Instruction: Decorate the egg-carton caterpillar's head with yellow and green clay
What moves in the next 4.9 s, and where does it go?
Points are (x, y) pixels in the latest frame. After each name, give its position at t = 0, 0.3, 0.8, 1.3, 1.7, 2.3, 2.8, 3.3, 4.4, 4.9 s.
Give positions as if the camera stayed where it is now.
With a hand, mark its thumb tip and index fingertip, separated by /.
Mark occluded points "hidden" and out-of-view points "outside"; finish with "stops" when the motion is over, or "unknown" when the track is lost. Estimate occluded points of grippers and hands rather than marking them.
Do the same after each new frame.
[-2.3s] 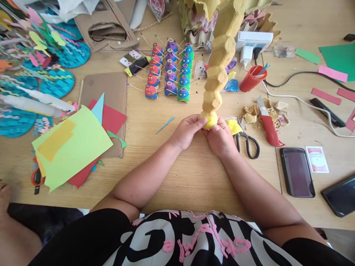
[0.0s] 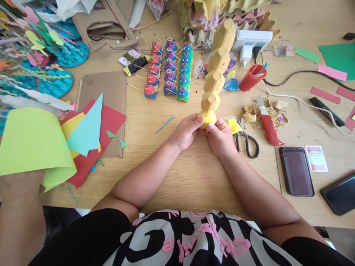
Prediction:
yellow egg-carton strip with yellow clay head: (217, 75) (218, 75) (212, 83) (215, 79) (216, 79) (215, 82) (216, 82) (230, 76) (222, 79) (224, 77)
left hand: (205, 113)/(207, 122) (205, 115)/(206, 124) (202, 113)/(205, 122) (202, 115)/(202, 125) (202, 114)/(202, 125) (201, 114)/(204, 123) (202, 114)/(205, 123) (204, 114)/(204, 126) (210, 122)/(209, 124) (209, 122)/(207, 124)
right hand: (208, 122)/(210, 126) (216, 117)/(210, 126) (209, 122)/(209, 123) (206, 127)/(210, 125) (206, 127)/(209, 126) (206, 127)/(209, 126) (209, 124)/(210, 127) (226, 109)/(207, 116) (224, 109)/(210, 118) (221, 109)/(212, 117)

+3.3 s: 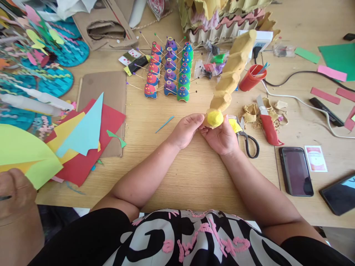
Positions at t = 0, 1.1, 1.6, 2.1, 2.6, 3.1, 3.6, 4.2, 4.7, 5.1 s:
yellow egg-carton strip with yellow clay head: (230, 76) (223, 79) (224, 77) (224, 78) (223, 77) (229, 74) (230, 75) (237, 69) (235, 69) (225, 81)
left hand: (205, 114)/(205, 126) (210, 122)/(209, 124) (209, 122)/(207, 123) (205, 118)/(208, 125) (204, 115)/(206, 126) (205, 115)/(204, 123) (209, 118)/(205, 123) (209, 120)/(207, 121) (204, 114)/(205, 123) (215, 124)/(212, 121)
right hand: (226, 109)/(208, 116) (224, 109)/(210, 118) (222, 109)/(212, 117) (222, 108)/(210, 115) (221, 108)/(209, 115) (217, 112)/(210, 119) (218, 110)/(210, 118) (215, 115)/(210, 120) (217, 113)/(210, 119) (225, 106)/(213, 114)

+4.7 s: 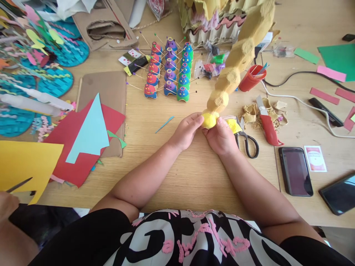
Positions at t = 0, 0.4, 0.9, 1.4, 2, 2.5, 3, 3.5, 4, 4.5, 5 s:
yellow egg-carton strip with yellow clay head: (235, 69) (225, 81) (228, 77) (224, 81) (221, 83) (223, 81) (221, 80) (223, 81) (226, 79) (230, 69) (233, 64)
left hand: (204, 114)/(205, 123) (215, 124)/(212, 121) (216, 126)/(209, 120) (213, 122)/(210, 122) (210, 120)/(212, 121) (212, 122)/(209, 122) (213, 123)/(209, 124) (214, 123)/(209, 122) (208, 117)/(207, 123) (205, 115)/(206, 125) (205, 116)/(204, 125)
right hand: (217, 113)/(210, 119) (225, 106)/(213, 114) (220, 112)/(211, 116) (222, 108)/(212, 115) (221, 105)/(213, 115) (220, 108)/(213, 117) (220, 106)/(213, 117) (221, 106)/(213, 117) (220, 106)/(210, 118) (217, 111)/(210, 119) (216, 117)/(208, 121)

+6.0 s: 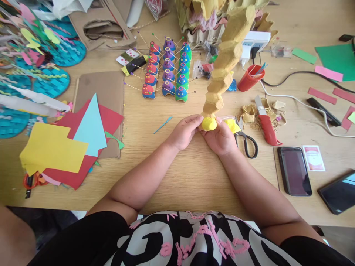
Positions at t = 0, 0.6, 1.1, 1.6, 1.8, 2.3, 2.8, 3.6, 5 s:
yellow egg-carton strip with yellow clay head: (225, 69) (226, 64) (224, 64) (231, 64) (232, 64) (238, 64) (223, 63) (219, 64) (215, 73)
left hand: (205, 114)/(205, 123) (205, 117)/(206, 123) (207, 120)/(208, 124) (208, 122)/(209, 126) (208, 122)/(209, 126) (208, 122)/(209, 127) (202, 113)/(204, 122) (198, 107)/(203, 117) (201, 109)/(202, 122)
right hand: (216, 114)/(208, 120) (211, 118)/(209, 124) (211, 120)/(207, 124) (209, 121)/(206, 123) (207, 123)/(205, 121) (206, 124)/(206, 124) (211, 120)/(204, 122) (209, 122)/(209, 129) (210, 123)/(207, 123)

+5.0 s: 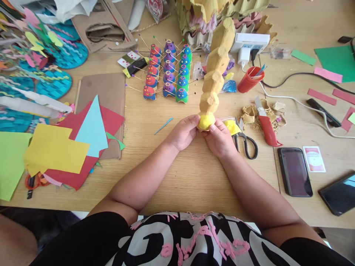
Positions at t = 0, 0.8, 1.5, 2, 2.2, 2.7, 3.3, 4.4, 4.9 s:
yellow egg-carton strip with yellow clay head: (215, 75) (222, 65) (218, 70) (218, 68) (216, 71) (215, 72) (216, 74) (217, 79) (215, 76)
left hand: (201, 110)/(202, 123) (208, 121)/(205, 122) (205, 117)/(207, 123) (205, 118)/(207, 122) (204, 117)/(207, 121) (204, 116)/(207, 122) (203, 116)/(206, 124) (200, 110)/(202, 121) (202, 111)/(206, 120)
right hand: (211, 124)/(207, 124) (209, 125)/(208, 126) (215, 120)/(211, 125) (214, 121)/(210, 125) (211, 123)/(209, 125) (201, 128)/(205, 122) (198, 129)/(204, 123) (206, 125)/(207, 129) (200, 129)/(206, 126)

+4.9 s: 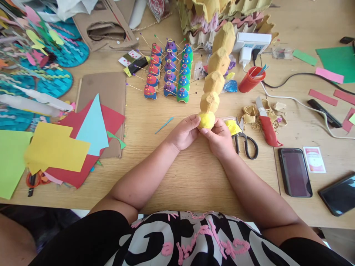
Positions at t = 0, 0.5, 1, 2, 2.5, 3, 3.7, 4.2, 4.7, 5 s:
yellow egg-carton strip with yellow clay head: (216, 76) (218, 79) (216, 81) (214, 73) (235, 60) (253, 66) (239, 63) (234, 63) stops
left hand: (203, 111)/(207, 120) (203, 111)/(206, 120) (201, 114)/(202, 126) (216, 129)/(206, 131) (207, 123)/(206, 130) (206, 123)/(207, 132) (208, 121)/(207, 130) (208, 120)/(204, 129) (209, 121)/(206, 129) (207, 119)/(203, 129)
right hand: (201, 128)/(207, 126) (201, 127)/(209, 128) (216, 119)/(211, 125) (224, 114)/(209, 118) (223, 115)/(212, 120) (219, 121)/(211, 119) (216, 121)/(209, 123) stops

